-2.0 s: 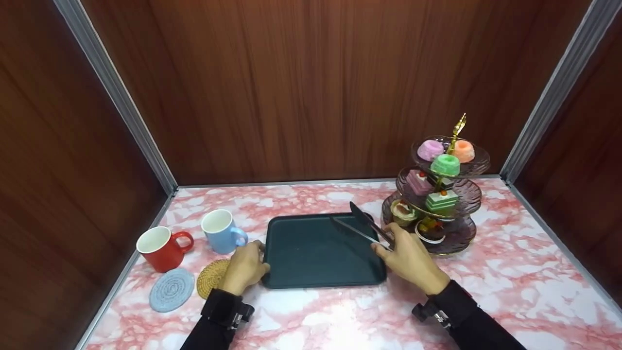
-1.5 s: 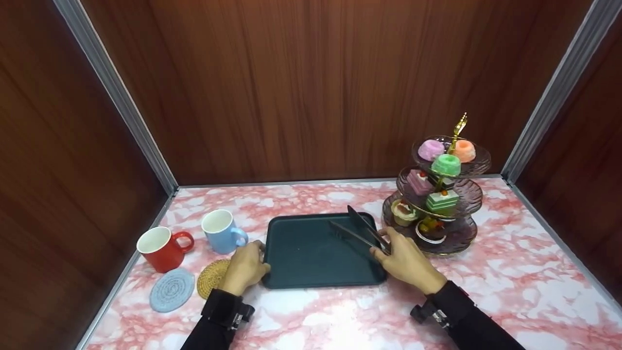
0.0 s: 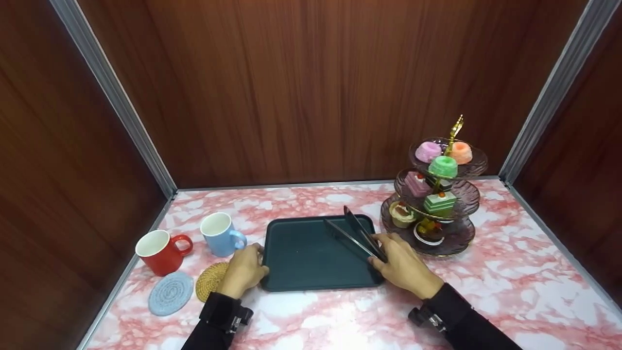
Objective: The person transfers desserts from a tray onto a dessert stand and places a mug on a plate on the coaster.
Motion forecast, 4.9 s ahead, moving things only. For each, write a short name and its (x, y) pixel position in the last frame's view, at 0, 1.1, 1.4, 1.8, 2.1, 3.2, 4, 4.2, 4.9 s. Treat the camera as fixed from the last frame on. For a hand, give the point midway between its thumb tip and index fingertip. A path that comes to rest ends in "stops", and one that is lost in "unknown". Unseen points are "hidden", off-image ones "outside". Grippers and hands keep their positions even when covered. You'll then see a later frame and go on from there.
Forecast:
metal tongs with black tips: (358, 238) (374, 237) stops
woven rattan coaster: (209, 282) (209, 282) (209, 282) (226, 282) (226, 281) (245, 297) (265, 315) (273, 316) (292, 311)
left hand: (270, 256) (250, 259) (236, 262) (230, 266) (230, 268) (245, 282) (260, 300) (267, 302) (286, 301)
right hand: (375, 243) (359, 243) (348, 247) (333, 253) (327, 255) (299, 281) (289, 311) (292, 317) (308, 314)

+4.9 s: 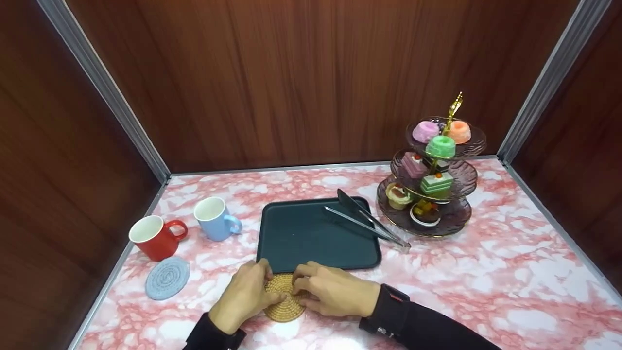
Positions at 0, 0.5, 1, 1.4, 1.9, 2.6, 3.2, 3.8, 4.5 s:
woven rattan coaster: (283, 297) (302, 297) (318, 297) (336, 296) (350, 295) (377, 293) (397, 288) (417, 279) (445, 267)
left hand: (281, 283) (301, 289) (318, 294) (333, 295) (349, 296) (376, 297) (396, 295) (407, 296) (406, 298)
right hand: (303, 296) (319, 295) (334, 294) (350, 294) (360, 291) (383, 289) (405, 283) (424, 273) (453, 260)

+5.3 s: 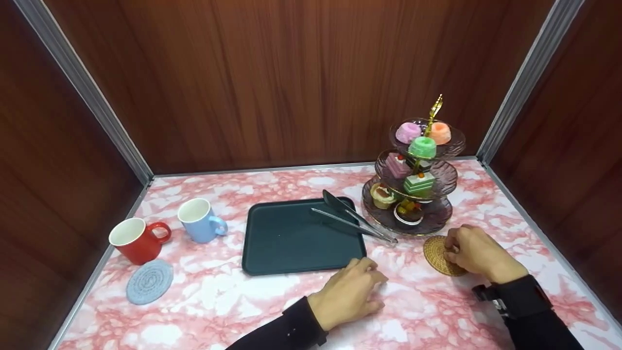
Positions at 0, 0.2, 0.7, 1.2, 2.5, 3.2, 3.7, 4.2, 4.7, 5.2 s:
metal tongs with black tips: (352, 219) (352, 219) (352, 219) (351, 219) (326, 220) (319, 218) stops
left hand: (387, 289) (386, 287) (375, 278) (351, 268) (258, 214) (214, 200) (204, 205) (202, 208) (202, 210) (204, 214)
right hand: (450, 249) (447, 243) (408, 243) (390, 240) (367, 237) (357, 224) (341, 222) (325, 221) (312, 227) (298, 233)

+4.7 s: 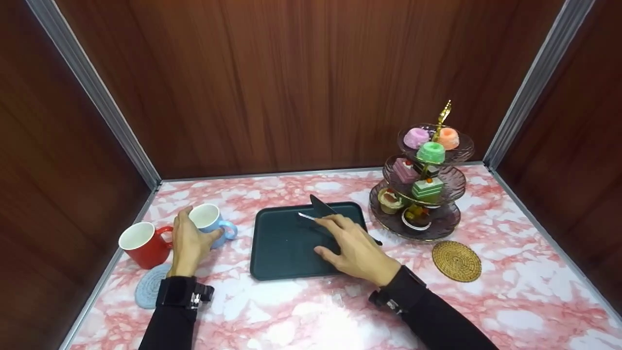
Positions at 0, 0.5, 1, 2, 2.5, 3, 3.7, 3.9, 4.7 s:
light blue mug: (209, 225) (210, 225) (220, 224) (263, 225) (280, 232) (295, 232) (321, 234) (330, 235) (361, 239)
left hand: (211, 215) (213, 218) (224, 217) (268, 218) (286, 224) (301, 225) (327, 229) (334, 230) (362, 235)
right hand: (321, 232) (307, 238) (303, 237) (299, 233) (304, 239) (319, 242) (346, 246) (355, 246) (389, 249)

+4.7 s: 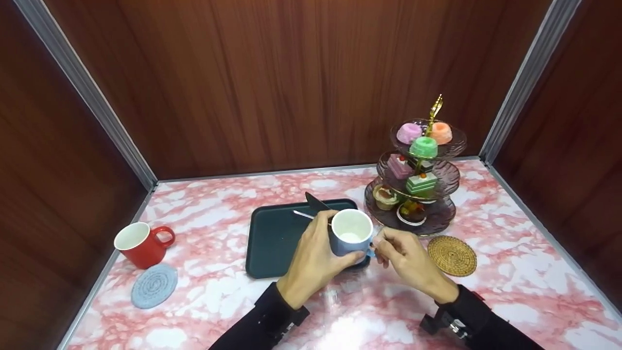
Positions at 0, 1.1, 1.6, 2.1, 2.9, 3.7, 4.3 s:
light blue mug: (352, 234) (403, 238) (419, 238) (427, 241) (444, 239) (450, 242) (444, 239)
left hand: (355, 231) (360, 241) (341, 241) (309, 237) (267, 232) (221, 232) (204, 240)
right hand: (382, 244) (434, 241) (452, 238) (469, 236) (488, 237) (492, 238) (486, 225)

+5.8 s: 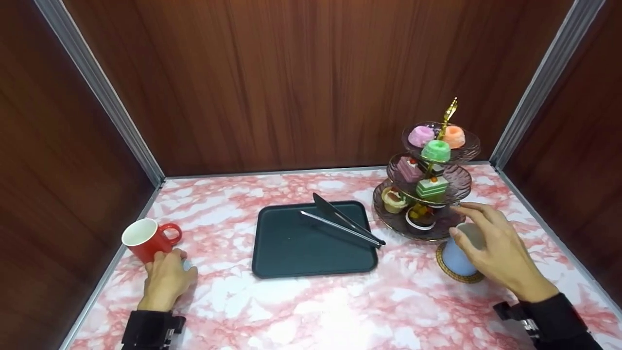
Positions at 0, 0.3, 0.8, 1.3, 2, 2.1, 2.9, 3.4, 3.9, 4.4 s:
blue-gray round coaster: (186, 266) (195, 266) (214, 274) (231, 286) (251, 298) (254, 299) (294, 303) (321, 300) (344, 298) (361, 297)
left hand: (196, 261) (204, 261) (224, 262) (242, 271) (260, 286) (261, 287) (295, 295) (322, 294) (342, 293) (356, 291)
right hand: (458, 218) (448, 219) (434, 224) (416, 228) (394, 235) (393, 236) (379, 247) (372, 257) (367, 273) (369, 288)

